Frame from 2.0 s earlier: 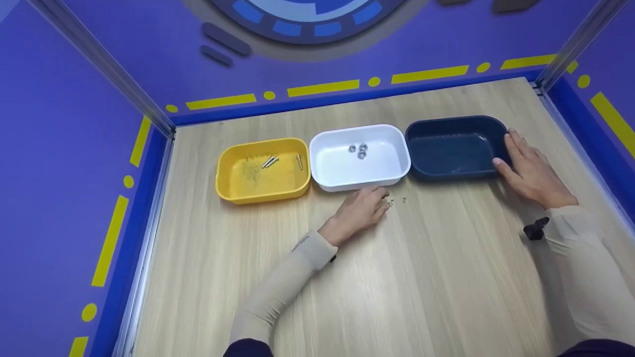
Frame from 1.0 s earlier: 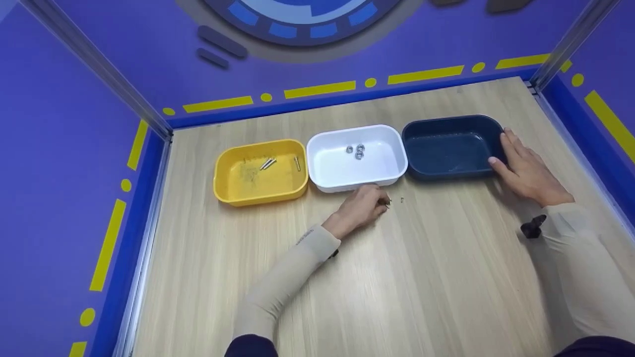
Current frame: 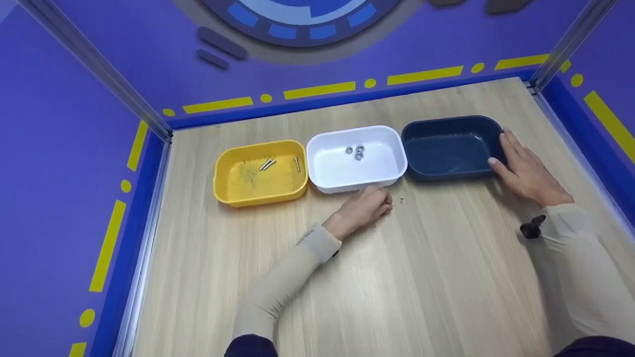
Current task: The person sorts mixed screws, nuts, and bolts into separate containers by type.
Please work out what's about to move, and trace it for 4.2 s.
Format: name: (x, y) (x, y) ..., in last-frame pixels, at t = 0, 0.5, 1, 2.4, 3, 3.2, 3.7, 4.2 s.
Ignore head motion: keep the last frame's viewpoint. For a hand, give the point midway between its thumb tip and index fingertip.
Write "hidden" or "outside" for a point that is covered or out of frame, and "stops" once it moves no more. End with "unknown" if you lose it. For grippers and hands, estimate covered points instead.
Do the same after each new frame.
tiny dark screw: (390, 205) (401, 201) (413, 179) (432, 149) (448, 141) hidden hidden hidden
left hand: (393, 209) (404, 202) (416, 183) (435, 154) (450, 145) stops

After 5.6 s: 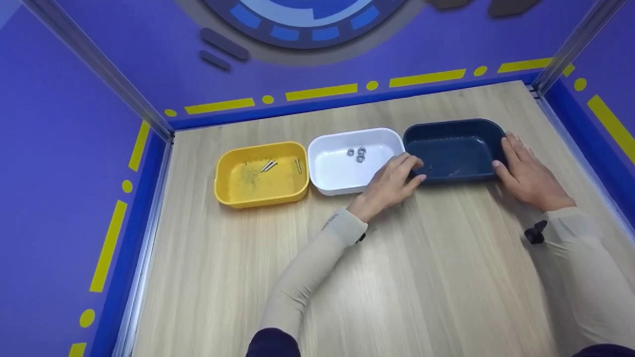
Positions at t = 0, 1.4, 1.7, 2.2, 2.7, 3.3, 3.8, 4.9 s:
tiny dark screw: hidden hidden (391, 204) (391, 204) (391, 205) (390, 206) (392, 205) (413, 192)
left hand: (427, 176) (404, 203) (399, 207) (396, 208) (396, 209) (394, 211) (396, 209) (416, 197)

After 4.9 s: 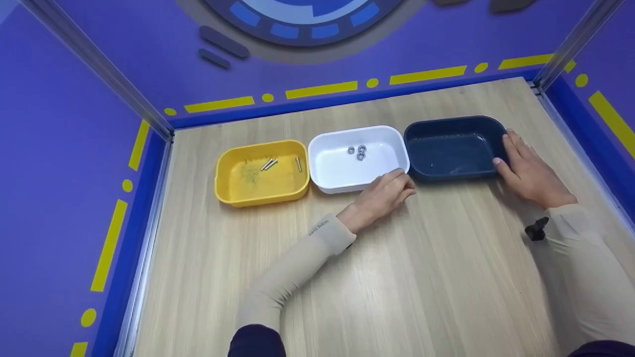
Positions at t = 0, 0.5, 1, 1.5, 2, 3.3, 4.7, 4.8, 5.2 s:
tiny dark screw: (414, 189) (428, 175) (439, 163) (453, 147) (458, 140) hidden (443, 161) stops
left hand: (417, 194) (431, 180) (442, 168) (456, 152) (460, 145) (467, 136) (438, 174) (436, 177) (429, 184)

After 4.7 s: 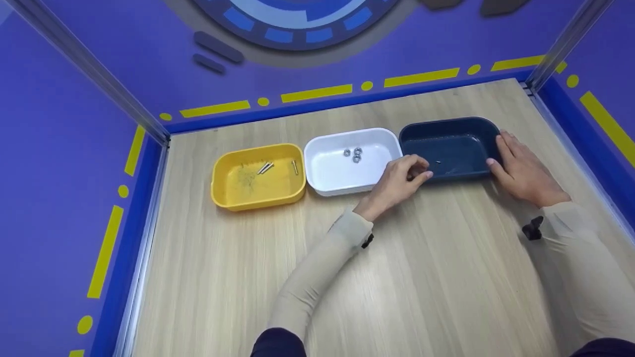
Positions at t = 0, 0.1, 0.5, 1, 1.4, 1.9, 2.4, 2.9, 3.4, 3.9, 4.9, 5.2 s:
tiny dark screw: hidden hidden hidden hidden hidden hidden (402, 202) (400, 203) (400, 204) (407, 203) (430, 184) (437, 174)
left hand: (433, 175) (431, 178) (425, 185) (417, 197) (411, 202) (404, 206) (403, 206) (403, 209) (403, 209) (410, 208) (432, 188) (439, 178)

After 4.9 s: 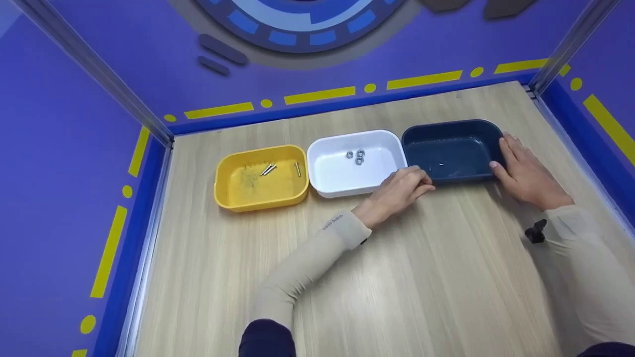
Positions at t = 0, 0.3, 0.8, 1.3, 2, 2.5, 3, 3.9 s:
tiny dark screw: (433, 186) (440, 176) (454, 159) (467, 148) (474, 127) hidden hidden hidden
left hand: (435, 190) (442, 181) (457, 165) (468, 153) (476, 135) (473, 131) (472, 130) (464, 143)

